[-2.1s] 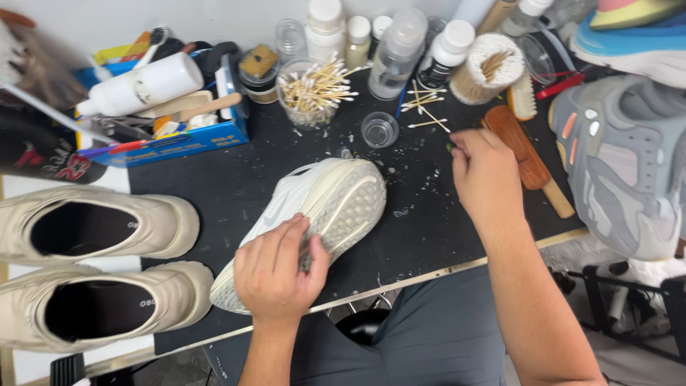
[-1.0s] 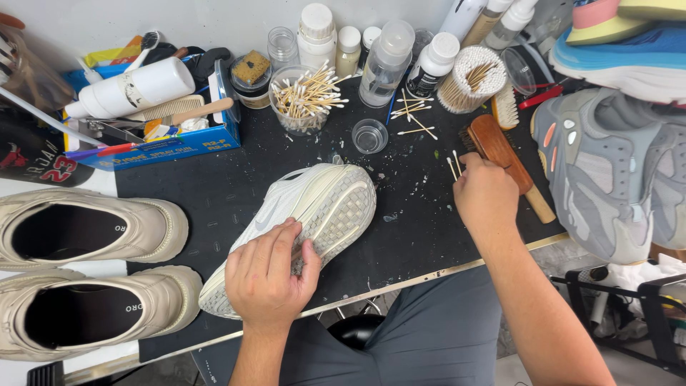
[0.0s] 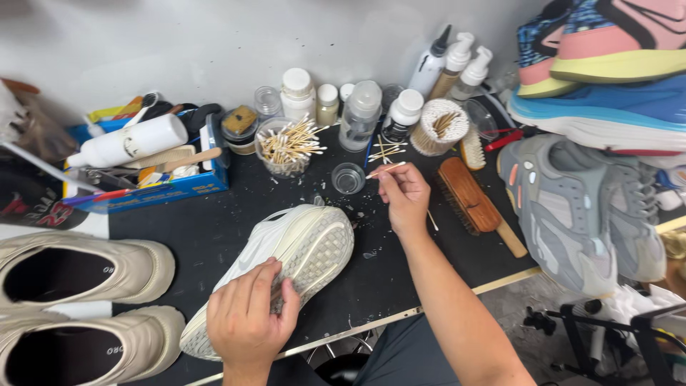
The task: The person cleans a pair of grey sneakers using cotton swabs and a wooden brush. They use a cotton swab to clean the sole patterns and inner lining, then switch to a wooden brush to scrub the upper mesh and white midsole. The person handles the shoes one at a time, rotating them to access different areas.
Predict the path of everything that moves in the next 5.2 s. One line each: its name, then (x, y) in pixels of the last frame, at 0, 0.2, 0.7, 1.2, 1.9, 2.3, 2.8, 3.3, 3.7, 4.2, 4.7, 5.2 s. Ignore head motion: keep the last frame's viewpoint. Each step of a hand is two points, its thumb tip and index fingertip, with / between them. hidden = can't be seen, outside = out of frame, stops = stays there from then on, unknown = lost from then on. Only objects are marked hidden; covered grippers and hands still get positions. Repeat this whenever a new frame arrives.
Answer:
wooden cotton swab: (386, 169) (385, 167) (320, 137) hidden hidden hidden hidden hidden hidden hidden hidden hidden
wooden cotton swab: (397, 172) (397, 172) (397, 172) (396, 168) (359, 183) (355, 178) (361, 178) (317, 266) (314, 266) (309, 262) (313, 254) (308, 252)
right hand: (383, 173)/(383, 173) (386, 170)/(386, 171) (315, 141)/(322, 132) (406, 182)/(407, 174) (360, 189)/(366, 189) (350, 180)/(354, 177) (357, 178)/(359, 173) (315, 268)/(324, 259) (310, 264)/(321, 261) (307, 262)/(316, 260) (310, 254)/(319, 246) (302, 251)/(302, 247)

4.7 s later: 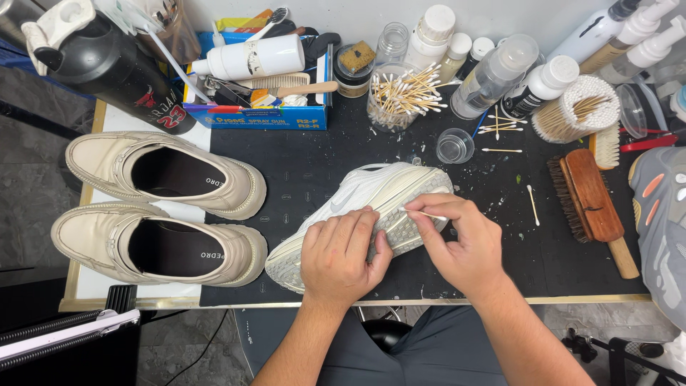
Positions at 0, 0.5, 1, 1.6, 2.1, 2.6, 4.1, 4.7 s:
white sneaker with grey tread: (361, 220) (361, 222) (361, 222) (360, 222) (361, 224) (357, 221) (364, 238) (372, 212)
wooden cotton swab: (423, 214) (420, 211) (414, 220) (412, 220) (412, 225) (495, 203) (477, 192) (489, 170)
left hand: (378, 231)/(373, 211) (379, 231)/(372, 211) (379, 231)/(373, 210) (380, 232)/(373, 211) (379, 232)/(373, 211) (367, 223)/(362, 206) (391, 269)/(371, 185) (388, 241)/(354, 178)
right hand: (414, 214)/(429, 207) (406, 209)/(411, 204) (400, 219)/(406, 215) (399, 217)/(404, 212) (400, 219)/(403, 214) (489, 202)/(490, 198) (470, 192)/(473, 186) (484, 174)/(484, 168)

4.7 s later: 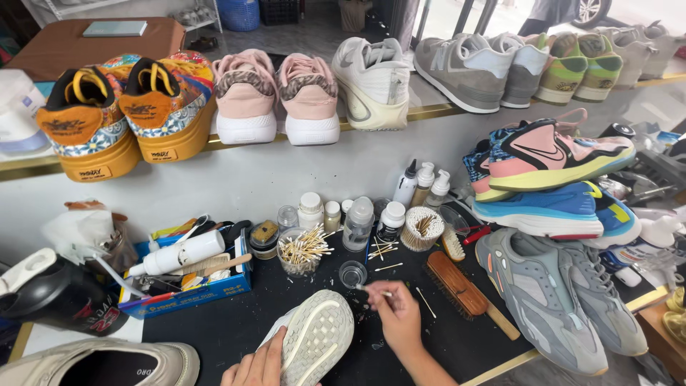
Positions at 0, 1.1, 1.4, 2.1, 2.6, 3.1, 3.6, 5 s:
white sneaker with grey tread: (300, 350) (303, 350) (294, 364) (291, 360) (287, 356) stops
wooden cotton swab: (374, 291) (370, 272) (374, 272) (369, 273) (358, 306) (361, 302) (326, 321) (333, 329)
left hand: (318, 374)/(281, 324) (316, 376)/(287, 328) outside/(288, 323) outside/(286, 320) stops
right hand: (376, 294)/(375, 289) (367, 271)/(370, 271) (367, 268)/(375, 270) (362, 272)/(368, 273) (354, 309)/(360, 306) (356, 302)/(362, 303) (315, 325)/(318, 323) (322, 328)/(331, 326)

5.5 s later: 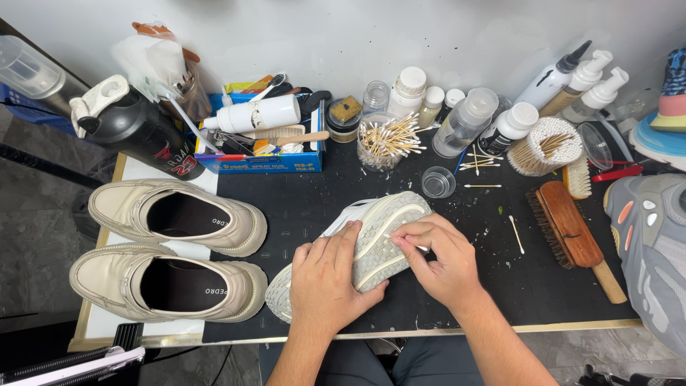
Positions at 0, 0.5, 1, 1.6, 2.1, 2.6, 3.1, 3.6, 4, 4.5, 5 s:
wooden cotton swab: (411, 242) (418, 239) (418, 242) (421, 235) (446, 221) (447, 182) (456, 181) (430, 231) (424, 228) (426, 228) (450, 240)
right hand: (397, 240)/(407, 242) (412, 241)/(417, 237) (410, 238)/(411, 230) (414, 231)/(416, 225) (438, 213)/(440, 207) (439, 181)/(445, 181) (448, 178)/(453, 176) (421, 230)/(421, 224) (419, 226)/(420, 220) (420, 225)/(421, 220) (443, 237)/(443, 232)

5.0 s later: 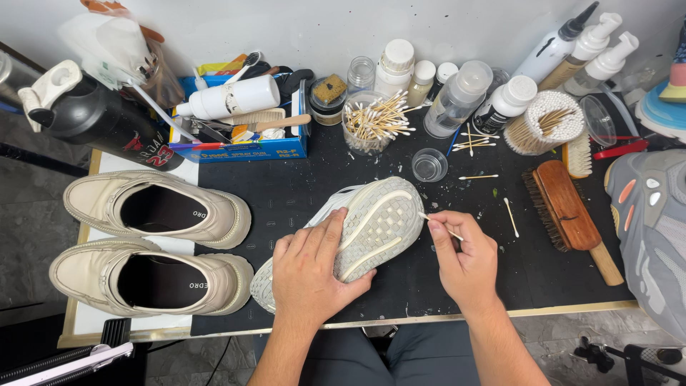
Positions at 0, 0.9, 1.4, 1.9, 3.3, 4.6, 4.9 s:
wooden cotton swab: (441, 226) (427, 237) (426, 229) (446, 177) (428, 224) (433, 219) (431, 211)
right hand: (433, 224)/(434, 219) (418, 234)/(416, 227) (420, 230)/(419, 221) (442, 177)/(446, 176) (421, 227)/(422, 220) (425, 218)/(426, 211) (425, 211)/(425, 205)

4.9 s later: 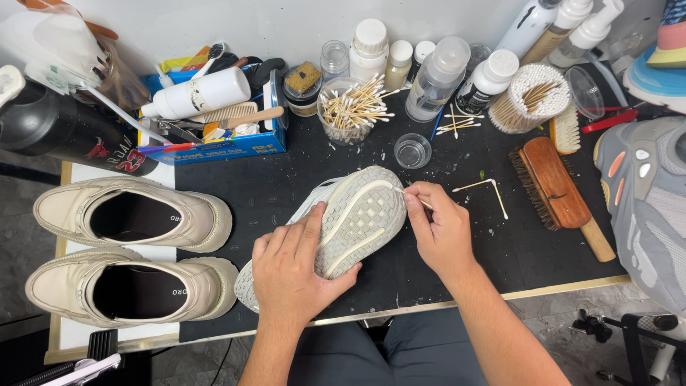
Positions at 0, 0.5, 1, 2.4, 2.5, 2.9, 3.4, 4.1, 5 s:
wooden cotton swab: (416, 198) (416, 202) (420, 205) (421, 212) (421, 212) (413, 231) (408, 210) (404, 216) (405, 222)
right hand: (409, 198)/(409, 192) (409, 200)/(408, 194) (410, 203)/(409, 195) (414, 210)/(414, 202) (416, 210)/(416, 202) (407, 227)/(408, 221) (407, 218)/(406, 206) (408, 224)/(401, 214) (404, 228)/(405, 219)

